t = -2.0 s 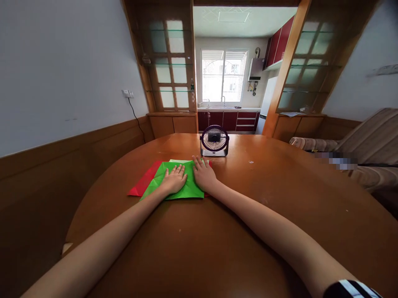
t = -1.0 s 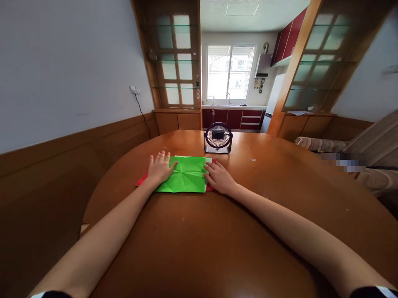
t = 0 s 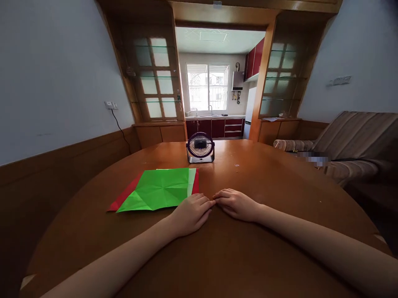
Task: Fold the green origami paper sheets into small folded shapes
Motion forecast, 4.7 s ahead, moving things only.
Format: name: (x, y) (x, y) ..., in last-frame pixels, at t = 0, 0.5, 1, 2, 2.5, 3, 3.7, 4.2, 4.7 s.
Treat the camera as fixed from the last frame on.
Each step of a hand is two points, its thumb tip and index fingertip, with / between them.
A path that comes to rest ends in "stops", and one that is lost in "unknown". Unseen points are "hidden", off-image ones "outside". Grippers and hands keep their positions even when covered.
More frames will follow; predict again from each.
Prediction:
bright green origami paper sheet: (160, 188) (160, 188) (160, 188) (162, 185) (170, 186) (191, 192) (203, 204) (209, 197) (210, 196)
left hand: (210, 210)/(217, 206) (159, 178)/(160, 177) (148, 179)/(147, 177) (145, 175)/(144, 162) unknown
right hand: (221, 206)/(212, 206) (220, 206)/(212, 205) (196, 188)/(191, 185) (184, 183)/(185, 188) (192, 178)/(191, 172) (211, 179)/(209, 176) (221, 193)/(213, 194) (228, 192)/(220, 189) (230, 192)/(221, 191)

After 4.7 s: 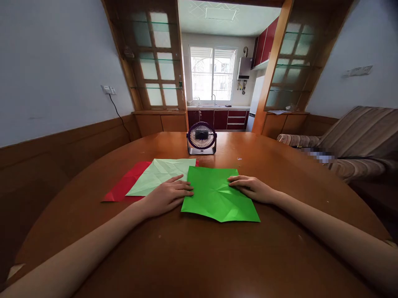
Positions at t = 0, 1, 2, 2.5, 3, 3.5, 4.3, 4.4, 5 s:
bright green origami paper sheet: (216, 192) (214, 182) (213, 188) (214, 188) (213, 190) (207, 182) stops
left hand: (185, 197)/(196, 196) (196, 209)/(205, 186) (185, 195)/(193, 196) (188, 201)/(194, 199) (188, 203)/(197, 200) (195, 200)/(200, 197) unknown
right hand: (238, 188)/(228, 186) (228, 198)/(226, 190) (247, 188)/(235, 173) (244, 187)/(236, 187) (245, 188)/(237, 189) (236, 195)/(223, 186) (237, 182)/(230, 185) (237, 178)/(231, 182) (233, 181)/(230, 166)

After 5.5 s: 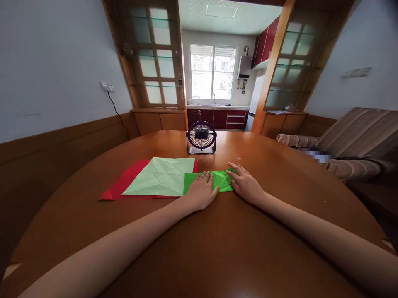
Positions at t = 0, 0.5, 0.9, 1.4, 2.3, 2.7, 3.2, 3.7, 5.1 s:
left hand: (218, 188)/(212, 176) (214, 187)/(206, 174) (199, 190)/(192, 175) (198, 190)/(190, 175) (198, 191)/(185, 173) (195, 187)/(191, 170) (193, 186)/(192, 165) (195, 185)/(190, 164) (187, 187)/(192, 187)
right hand: (233, 181)/(225, 173) (219, 186)/(218, 174) (217, 190)/(219, 174) (203, 188)/(201, 177) (227, 187)/(226, 172) (231, 181)/(230, 165) (233, 179)/(228, 171) (233, 174)/(233, 167) (229, 205)/(217, 194)

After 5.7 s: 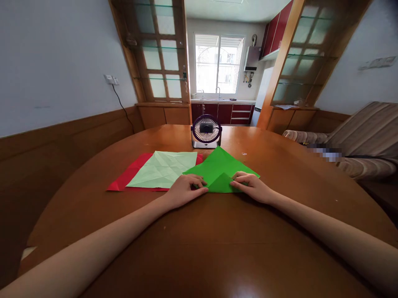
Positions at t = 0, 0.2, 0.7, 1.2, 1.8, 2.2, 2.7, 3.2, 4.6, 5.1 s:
left hand: (208, 189)/(203, 195) (209, 188)/(204, 194) (210, 185)/(204, 192) (209, 189)/(205, 194) (207, 193)/(201, 193) (200, 194)/(202, 189) (206, 187)/(209, 190) (208, 199)/(219, 196) (203, 197)/(193, 207) (212, 197)/(210, 193)
right hand: (231, 183)/(238, 193) (230, 180)/(229, 182) (232, 184)/(221, 181) (232, 184)/(222, 181) (234, 185)/(222, 181) (233, 185)/(223, 181) (233, 185)/(222, 181) (231, 184)/(224, 183) (248, 198)/(250, 204) (250, 193)/(258, 202)

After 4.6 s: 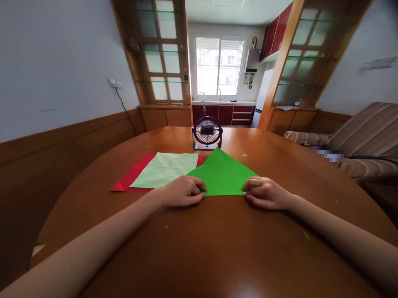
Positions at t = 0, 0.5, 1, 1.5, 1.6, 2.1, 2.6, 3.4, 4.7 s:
bright green origami paper sheet: (221, 175) (220, 175) (222, 175) (233, 196) (233, 197) (222, 197) (222, 198) (223, 206) (224, 209)
left hand: (204, 197)/(195, 206) (213, 197)/(211, 193) (215, 190)/(216, 190) (206, 187)/(216, 190) (205, 187)/(215, 191) (206, 187)/(214, 187) (213, 193)/(221, 191) (212, 192)/(214, 185) (214, 194)/(222, 189)
right hand: (248, 198)/(250, 204) (250, 193)/(258, 202) (245, 201)/(243, 207) (242, 167)/(238, 167) (238, 165)/(236, 164) (233, 177)/(235, 176) (233, 173)/(235, 173) (233, 180)/(232, 179) (236, 196)/(224, 193)

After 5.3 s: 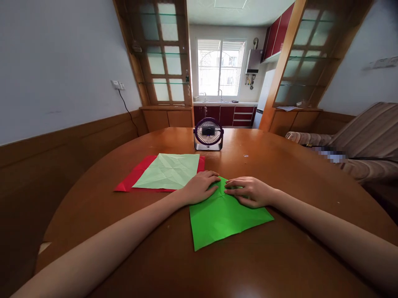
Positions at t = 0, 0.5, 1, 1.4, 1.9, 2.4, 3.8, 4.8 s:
bright green origami paper sheet: (225, 209) (224, 210) (225, 211) (225, 210) (225, 210) (225, 210) (233, 216) (217, 177)
left hand: (218, 187)/(222, 181) (222, 189)/(223, 176) (224, 196)/(229, 183) (224, 198)/(230, 186) (222, 202)/(230, 192) (218, 184)/(222, 179) (215, 183)/(214, 178) (202, 185)/(204, 181)
right hand: (238, 198)/(225, 195) (239, 198)/(226, 196) (249, 199)/(239, 198) (250, 196)/(241, 197) (249, 194)/(246, 198) (250, 195)/(249, 200) (255, 199)/(243, 186) (229, 198)/(223, 197)

